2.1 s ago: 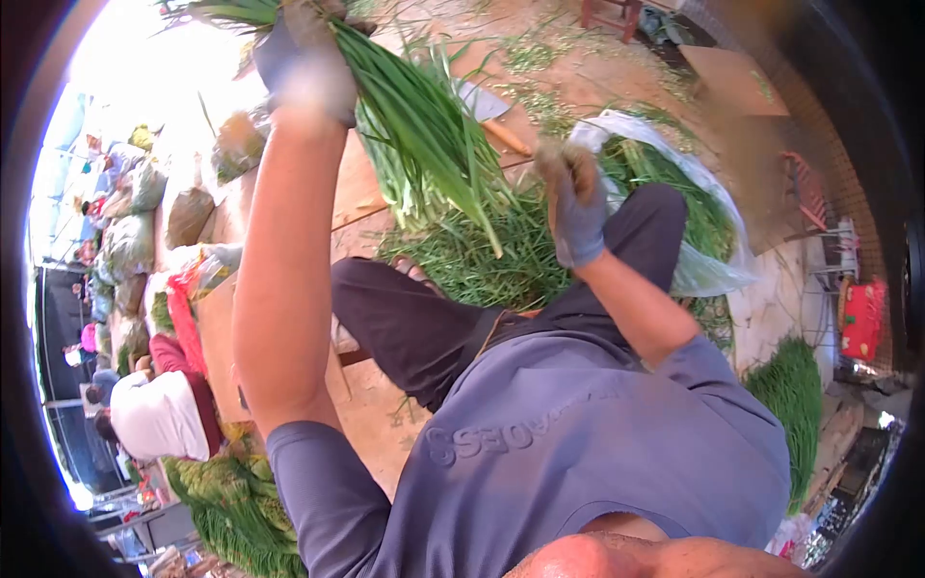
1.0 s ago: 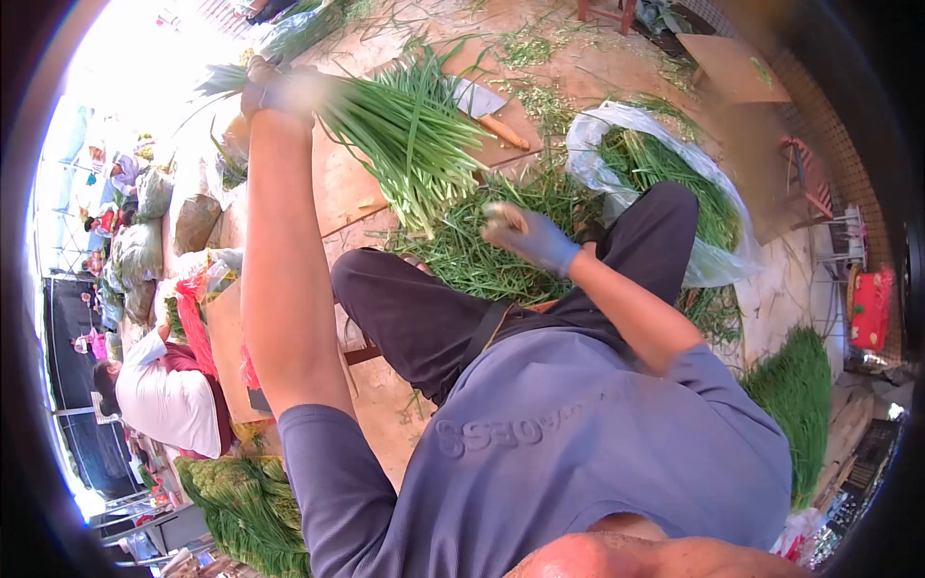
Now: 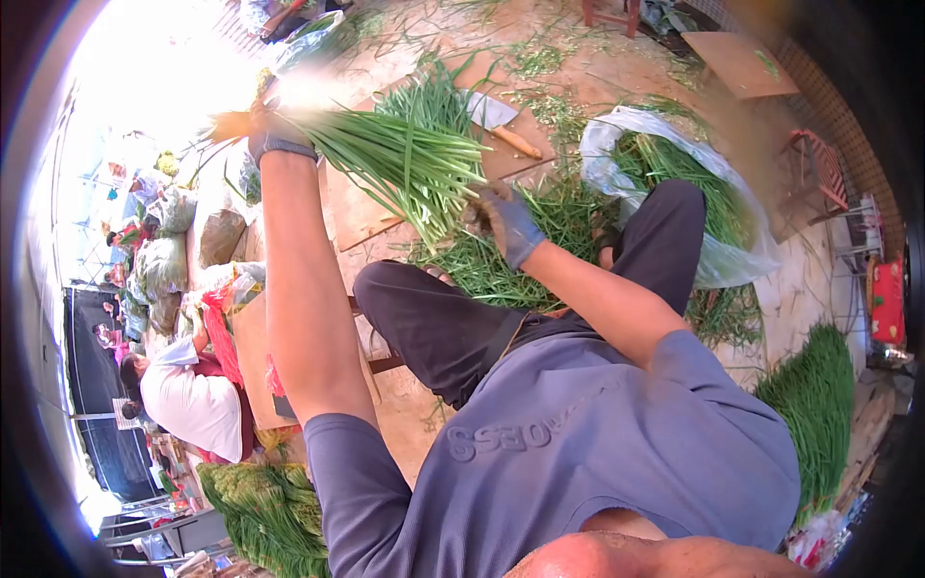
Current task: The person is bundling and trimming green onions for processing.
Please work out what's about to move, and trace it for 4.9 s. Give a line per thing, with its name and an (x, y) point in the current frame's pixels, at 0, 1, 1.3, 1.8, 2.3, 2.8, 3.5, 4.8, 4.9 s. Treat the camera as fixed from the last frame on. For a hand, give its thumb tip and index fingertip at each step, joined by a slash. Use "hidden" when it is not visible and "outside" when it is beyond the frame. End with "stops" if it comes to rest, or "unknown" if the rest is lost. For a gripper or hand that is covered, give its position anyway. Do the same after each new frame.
handful of green onions: (370, 144) (362, 146) (443, 143) (527, 126) (474, 141) (424, 135) hidden hidden hidden
large bundle of green onions: (431, 107) (431, 107) (431, 107) (431, 107) (431, 107) (431, 107) (400, 123) (430, 154) (430, 154)
left hand: (256, 101)/(280, 85) (273, 80)/(288, 68) (392, 17)/(409, 45) (400, 74)/(411, 65) (504, 175)/(468, 154) (423, 168)/(402, 162) (422, 151)/(377, 139) (448, 157)/(445, 138) (448, 159)/(445, 139)
right hand: (473, 192)/(464, 190) (494, 163)/(525, 113) (415, 174)/(451, 92) (533, 75)/(500, 78) (457, 106)/(444, 110) (436, 125)/(455, 113) (432, 197)/(436, 161) (443, 51)/(437, 56) (448, 70)/(449, 83)

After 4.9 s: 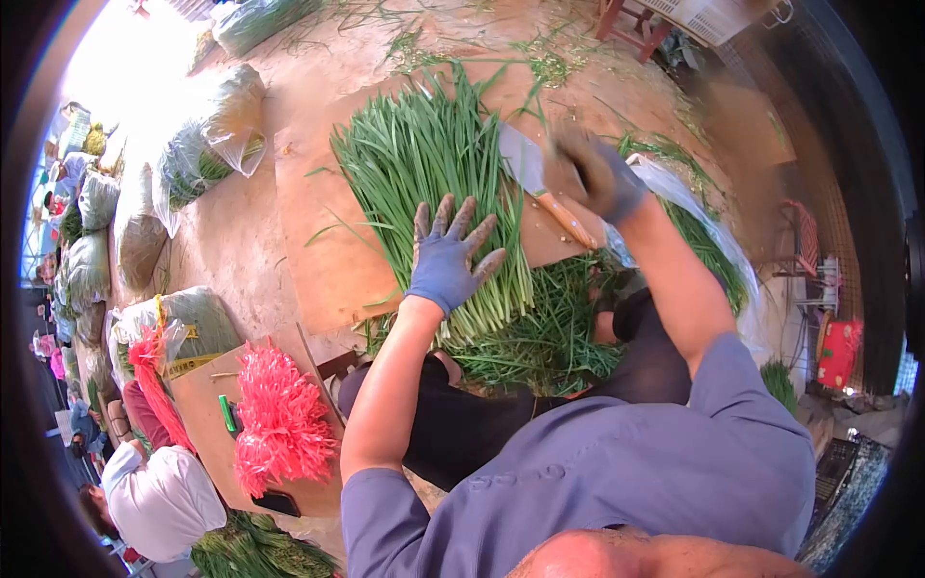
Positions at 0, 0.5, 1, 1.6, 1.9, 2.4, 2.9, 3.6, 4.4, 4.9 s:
large bundle of green onions: (434, 195) (434, 195) (434, 195) (434, 195) (434, 195) (434, 195) (434, 195) (434, 195) (437, 218) (441, 221)
pile of green leaf scraps: (542, 332) (542, 332) (542, 332) (573, 308) (581, 190) (588, 137) stops
left hand: (499, 254)/(492, 218) (419, 241)/(414, 213) (347, 260)/(339, 245) (368, 233)/(345, 217) (362, 232)/(348, 218) (331, 259)/(323, 230) (396, 302)/(387, 288) (379, 285)/(377, 273) (431, 253)/(412, 233) (362, 283)/(371, 274)
right hand: (563, 141)/(555, 163) (567, 380)/(568, 369) (538, 395)/(541, 397) (510, 371)/(503, 365) (537, 219)/(536, 217) (563, 334)/(564, 333) (563, 415)/(552, 397) (548, 258)/(538, 248) (458, 261)/(493, 210) (534, 297)/(543, 258)

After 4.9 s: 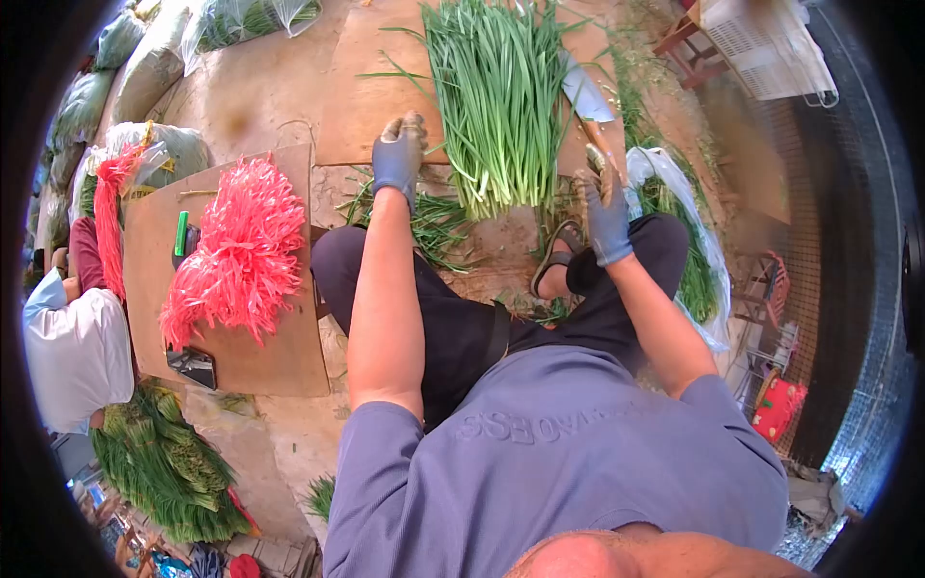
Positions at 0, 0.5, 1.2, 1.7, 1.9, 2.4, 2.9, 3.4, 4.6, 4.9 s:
large bundle of green onions: (499, 108) (499, 108) (499, 108) (500, 89) (494, 92) (496, 99) stops
red plastic tie string: hidden hidden hidden hidden hidden hidden hidden hidden (380, 93) (594, 176)
left hand: (416, 112)/(419, 117) (468, 155)/(450, 166) (459, 148)/(433, 148) (506, 118)/(457, 105) (523, 119)/(459, 103) (443, 258)/(440, 226) (310, 357)/(319, 341) (315, 346)/(325, 328) (242, 280)/(206, 241) (273, 299)/(239, 232)
right hand: (579, 177)/(594, 151) (576, 208)/(589, 179) (591, 197)/(596, 175) (520, 130)/(536, 111) (526, 130)/(546, 108) (533, 181)/(532, 146) (280, 282)/(293, 260) (267, 249)/(286, 249) (479, 48)/(466, 58) (638, 163)/(618, 165)

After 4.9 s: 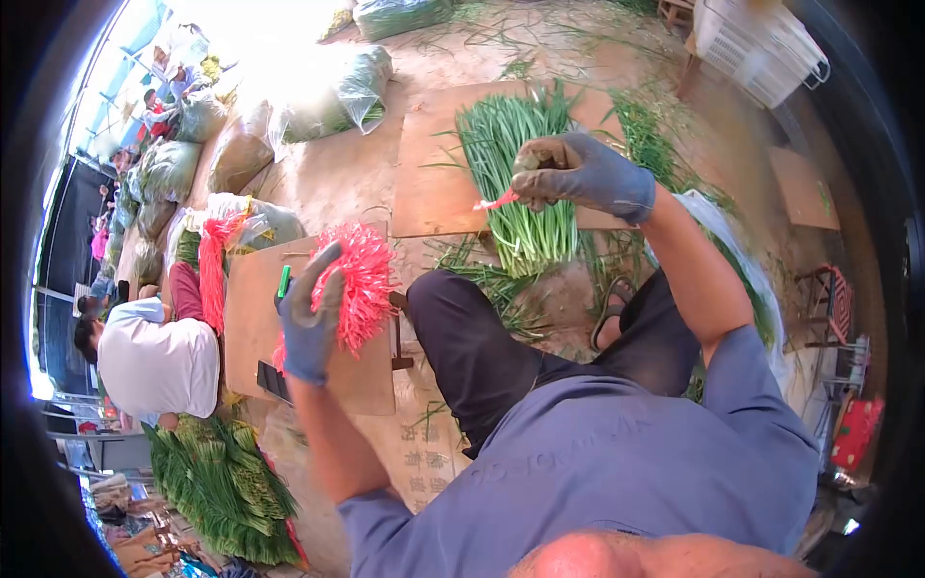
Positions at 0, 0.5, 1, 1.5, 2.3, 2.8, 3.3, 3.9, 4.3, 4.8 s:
red plastic tie string: (503, 199) (550, 226) (579, 317) hidden hidden hidden hidden (678, 258) (638, 279) (580, 328)
left hand: (351, 284)/(335, 252) (549, 246)/(544, 250) (553, 259)/(548, 251) (502, 286)/(515, 284) (573, 326)/(576, 310) (572, 320)/(567, 318) (580, 314)/(577, 303) (631, 310)/(632, 294) (620, 309)/(619, 298) (574, 334)/(570, 333)
right hand: (521, 184)/(524, 191) (571, 240)/(556, 226) (620, 240)/(607, 247) (593, 301)/(581, 305) (591, 288)/(593, 282) (610, 290)/(608, 289) (570, 286)/(574, 294) (670, 285)/(656, 282) (630, 302)/(619, 296) (588, 339)/(583, 321)

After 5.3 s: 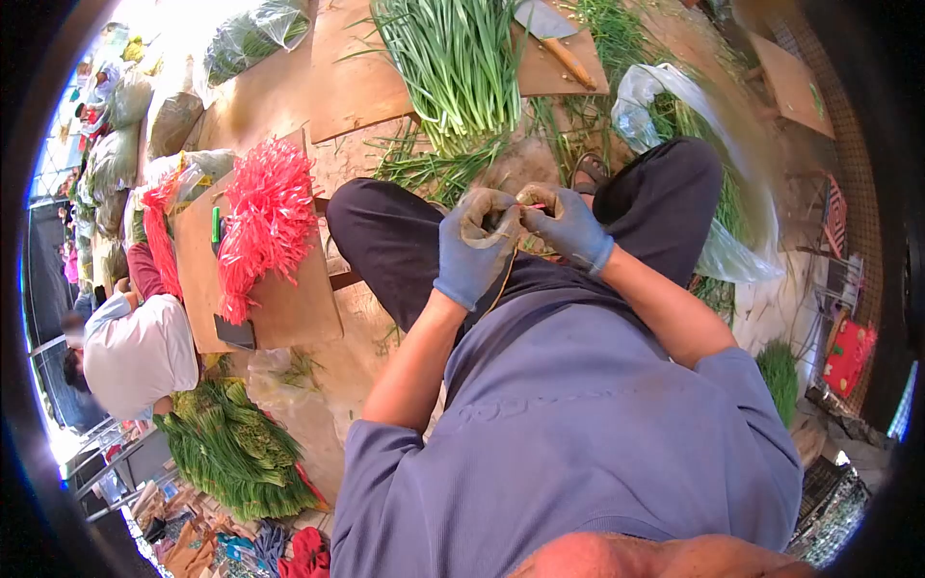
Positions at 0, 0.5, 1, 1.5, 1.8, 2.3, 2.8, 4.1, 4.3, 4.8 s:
large bundle of green onions: (451, 58) (451, 58) (451, 58) (451, 58) (451, 58) (451, 58) (451, 58) (455, 41) stops
red plastic tie string: (526, 207) (496, 199) hidden hidden hidden hidden hidden (407, 66) stops
left hand: (513, 208)/(513, 208) (462, 205)/(458, 214) (409, 124)/(413, 125) (398, 98)/(403, 103) (399, 96)/(404, 103) (404, 89)/(409, 90) (395, 80)/(408, 77) (401, 67)/(399, 66) stops
right hand: (519, 212)/(515, 213) (532, 197)/(535, 193) (525, 88)/(533, 87) (526, 71)/(524, 69) (531, 51)/(527, 52) (539, 45)/(527, 49) (506, 48)/(507, 52) (418, 63)/(426, 59) stops

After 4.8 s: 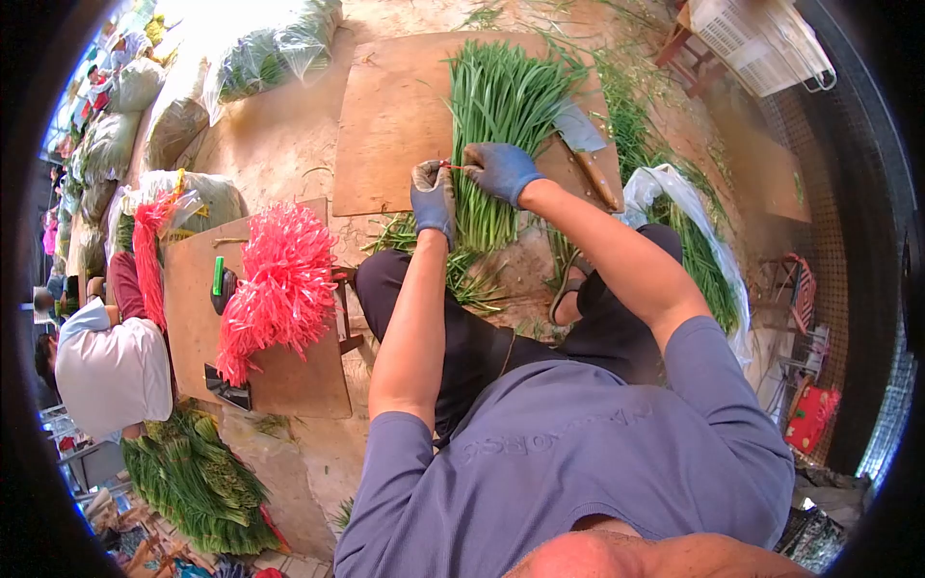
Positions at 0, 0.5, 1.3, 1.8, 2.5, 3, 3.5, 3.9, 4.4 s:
large bundle of green onions: (494, 134) (494, 136) (486, 131) (491, 126) (507, 132) (488, 145) (489, 109) (510, 96) (525, 96)
red plastic tie string: (454, 168) (453, 167) (457, 163) (478, 163) (496, 167) (508, 170) (503, 159) hidden hidden
left hand: (444, 166)/(439, 161) (447, 168)/(440, 160) (453, 163)/(445, 162) (470, 157)/(463, 159) (519, 197)/(461, 146) (510, 191)/(443, 157) (503, 104)/(474, 106) (495, 140)/(477, 109) (484, 122)/(480, 87)
right hand: (466, 170)/(473, 164) (462, 170)/(471, 163) (463, 168)/(472, 155) (478, 160)/(491, 139) (495, 144)/(487, 149) (556, 145)/(542, 147) (512, 109)/(512, 110) (537, 152)/(535, 127) (547, 131)/(536, 115)

